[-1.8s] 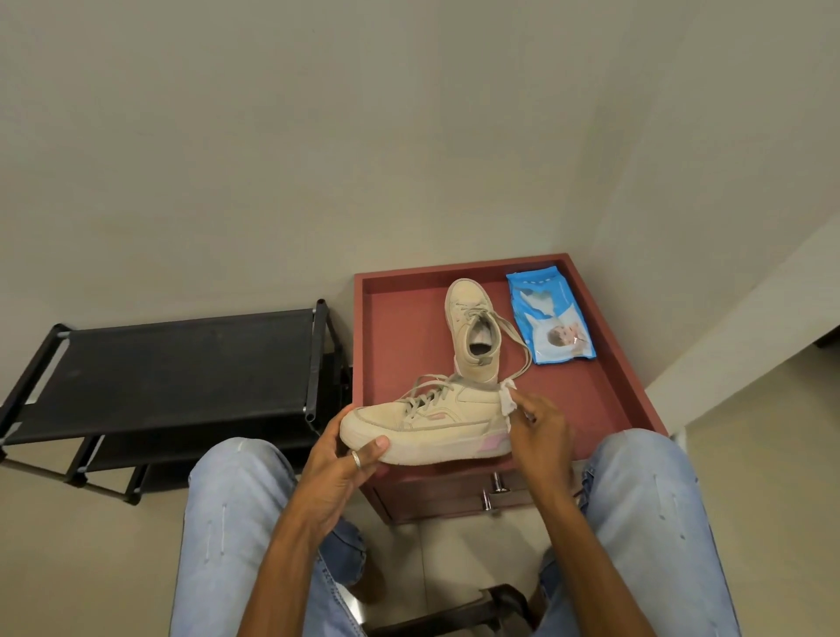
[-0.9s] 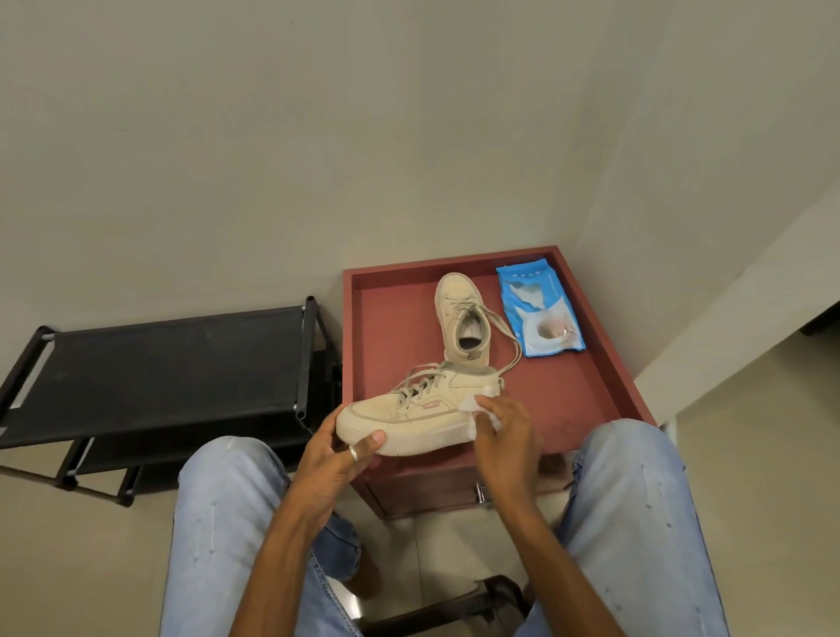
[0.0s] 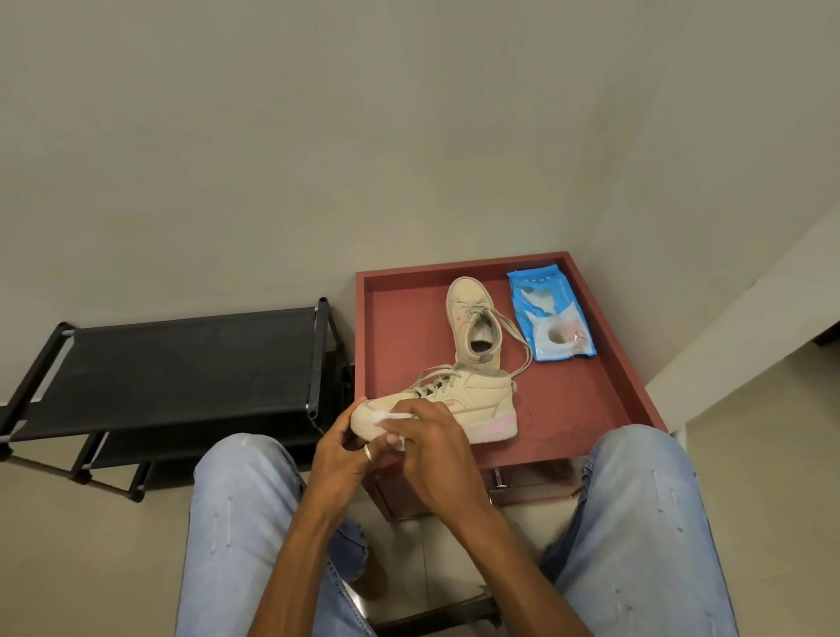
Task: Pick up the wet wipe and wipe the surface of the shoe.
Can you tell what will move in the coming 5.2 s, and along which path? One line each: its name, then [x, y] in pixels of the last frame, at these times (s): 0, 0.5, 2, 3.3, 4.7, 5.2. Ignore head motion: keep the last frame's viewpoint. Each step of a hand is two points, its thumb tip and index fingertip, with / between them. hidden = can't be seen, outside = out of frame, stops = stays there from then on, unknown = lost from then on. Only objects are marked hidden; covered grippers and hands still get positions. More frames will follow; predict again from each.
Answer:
white wet wipe: [388, 420] [466, 420] [521, 396] [385, 417] [421, 435] [456, 438]
left hand: [401, 438]/[375, 400] [402, 433]/[377, 402] [392, 425]/[383, 403] [399, 444]/[370, 393] [388, 423]/[382, 406] [392, 422]/[381, 406]
right hand: [397, 440]/[380, 420] [478, 434]/[462, 419] [520, 401]/[509, 390] [398, 452]/[380, 421] [440, 448]/[421, 429] [469, 453]/[453, 435]

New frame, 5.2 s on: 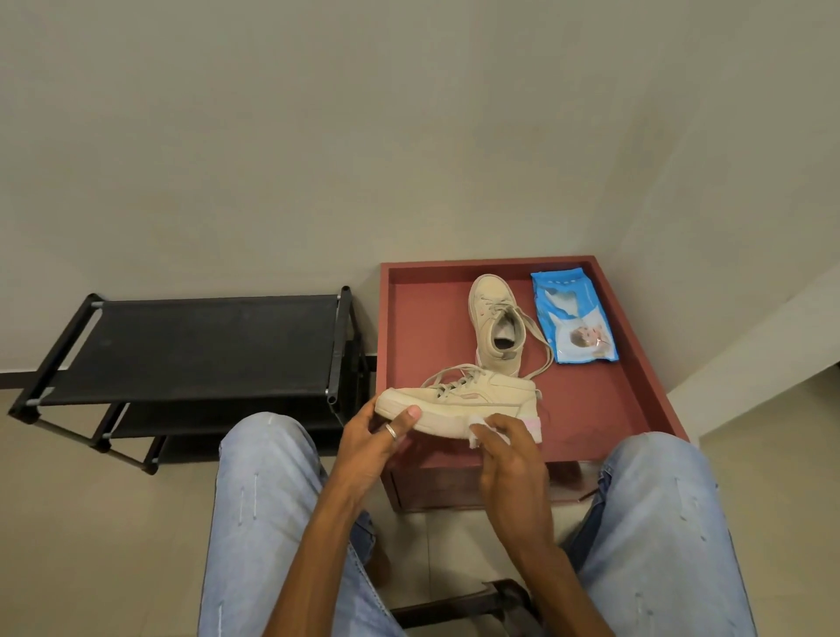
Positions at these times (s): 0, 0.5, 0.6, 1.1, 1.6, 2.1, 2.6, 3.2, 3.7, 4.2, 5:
cream lace-up sneaker: [461, 405] [460, 405] [461, 404] [460, 405] [461, 406] [462, 406] [463, 411] [462, 416] [461, 427] stops
white wet wipe: [478, 432] [491, 432] [461, 433] [500, 432] [511, 433] [542, 431] [541, 442] [540, 449] [551, 419] [544, 440] [495, 408]
left hand: [417, 412]/[405, 395] [416, 411]/[403, 394] [414, 410]/[402, 393] [412, 410]/[402, 393] [417, 409]/[400, 394] [414, 413]/[401, 393] [413, 418]/[403, 396] [411, 422]/[406, 396] [413, 438]/[405, 401] [412, 439]/[402, 399] [424, 435]/[397, 394]
right hand: [490, 448]/[476, 429] [508, 445]/[491, 421] [477, 442]/[464, 424] [514, 453]/[498, 423] [522, 451]/[513, 422] [547, 445]/[548, 423] [546, 457]/[545, 428] [548, 454]/[537, 425] [551, 415]/[545, 400] [541, 441]/[531, 431] [502, 425]/[499, 404]

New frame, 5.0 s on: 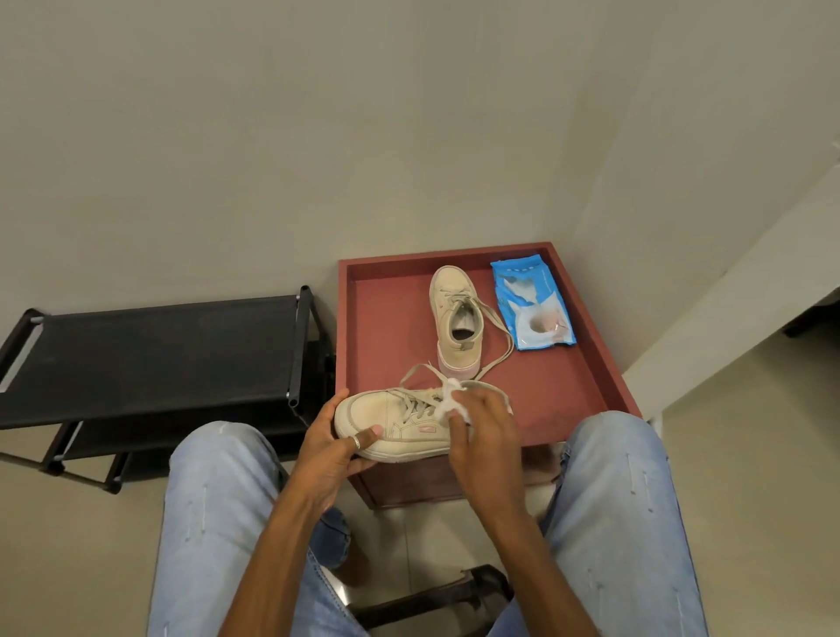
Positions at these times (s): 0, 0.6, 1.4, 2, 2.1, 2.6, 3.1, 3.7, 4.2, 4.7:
cream lace-up sneaker: [415, 423] [420, 422] [417, 422] [432, 420] [433, 419] [439, 418] [438, 419] [410, 421] [417, 420] [427, 418]
white wet wipe: [450, 399] [512, 406] [473, 385] [362, 417] [363, 417] hidden hidden [422, 388] [436, 377] [500, 386]
left hand: [383, 432]/[356, 392] [382, 435]/[357, 391] [383, 432]/[359, 390] [372, 461]/[355, 388] [374, 462]/[357, 386] [358, 436]/[362, 434] [388, 427]/[341, 395] [397, 460]/[368, 388] [392, 458]/[366, 388] [392, 456]/[362, 384]
right hand: [458, 416]/[453, 396] [520, 415]/[511, 394] [481, 398]/[476, 392] [375, 435]/[366, 409] [379, 431]/[369, 406] [335, 411]/[334, 408] [345, 400]/[338, 394] [437, 430]/[426, 410] [457, 418]/[444, 403] [497, 390]/[490, 382]

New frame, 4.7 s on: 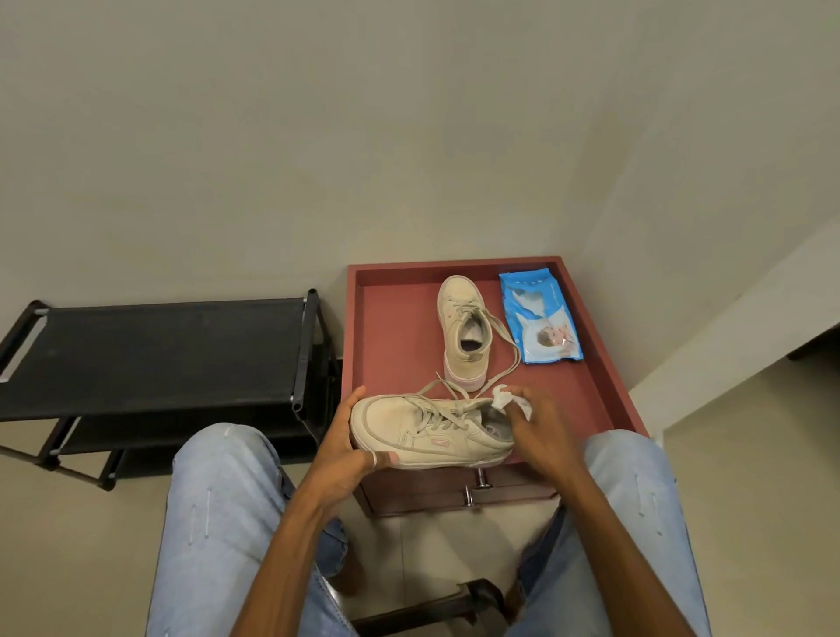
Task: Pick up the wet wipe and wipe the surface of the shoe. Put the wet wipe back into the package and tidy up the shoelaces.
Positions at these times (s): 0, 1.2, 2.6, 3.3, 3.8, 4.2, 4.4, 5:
cream lace-up sneaker: [433, 429] [400, 374] [400, 383] [399, 384] [395, 385] [395, 384] [397, 385] [396, 396]
white wet wipe: [509, 401] [432, 397] [533, 286] [523, 298] stops
left hand: [397, 466]/[369, 391] [401, 394]/[389, 370] [392, 399]/[381, 366] [395, 398]/[378, 376] [390, 401]/[381, 380] [388, 406]/[379, 381] [384, 412]/[378, 382] [380, 384]/[383, 379]
right hand: [506, 404]/[498, 396] [424, 404]/[442, 391] [546, 292]/[545, 282] [492, 348]/[491, 338] [414, 411]/[417, 416] [405, 398]/[414, 399] [412, 402]/[417, 400] [415, 381]/[414, 397]

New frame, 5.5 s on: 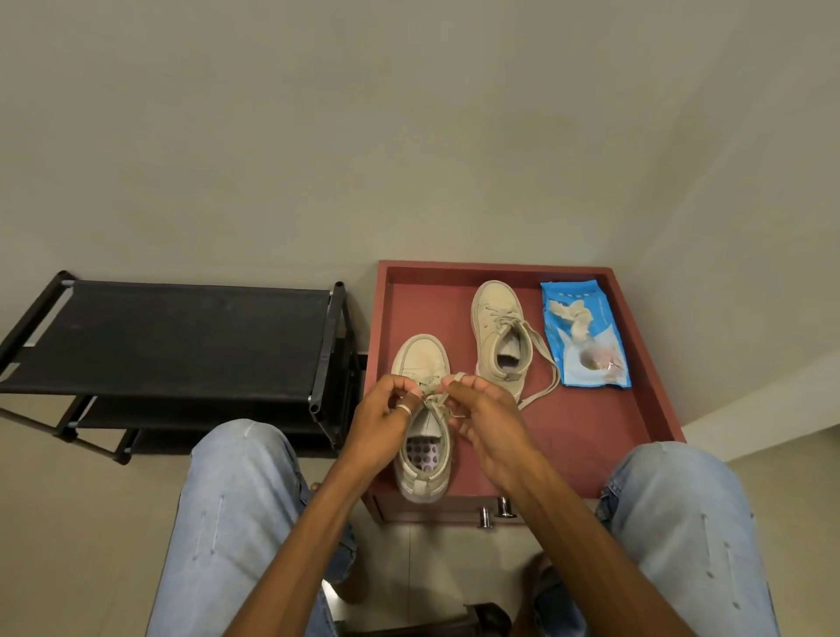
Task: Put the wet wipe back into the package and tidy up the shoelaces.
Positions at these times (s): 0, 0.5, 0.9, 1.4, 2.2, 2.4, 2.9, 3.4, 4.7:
left hand: [417, 393]/[421, 392] [369, 357]/[365, 339] [304, 347]/[297, 328] [354, 387]/[337, 360] [392, 395]/[384, 414] [397, 382]/[394, 406] [439, 412]/[451, 395] [416, 384]/[426, 383] [395, 384]/[413, 390]
right hand: [443, 385]/[438, 386] [480, 353]/[464, 351] [516, 329]/[501, 323] [491, 371]/[496, 364] [454, 390]/[471, 417] [455, 369]/[481, 406] [421, 379]/[415, 382] [423, 400]/[411, 382] [452, 375]/[435, 400]

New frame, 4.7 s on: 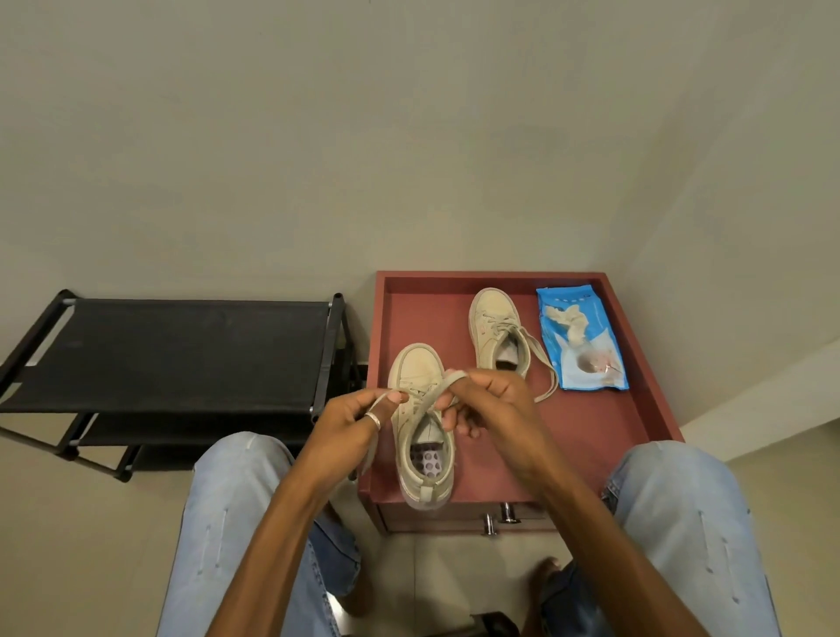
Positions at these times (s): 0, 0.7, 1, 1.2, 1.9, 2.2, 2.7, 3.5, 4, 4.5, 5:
left hand: [397, 392]/[414, 398] [402, 395]/[406, 424] [401, 394]/[402, 420] [406, 397]/[404, 422] [388, 384]/[395, 402] [367, 390]/[369, 407] [398, 411]/[398, 381] [403, 404]/[405, 399] [395, 410]/[395, 412] [400, 416]/[402, 416] [407, 409]/[413, 413]
right hand: [453, 381]/[437, 406] [417, 438]/[396, 405] [412, 425]/[419, 427] [401, 441]/[427, 431] [493, 370]/[484, 369] [560, 359]/[551, 362] [485, 387]/[477, 387] [460, 402]/[461, 402] [474, 410]/[471, 411] [460, 406]/[466, 420] [437, 409]/[440, 430]

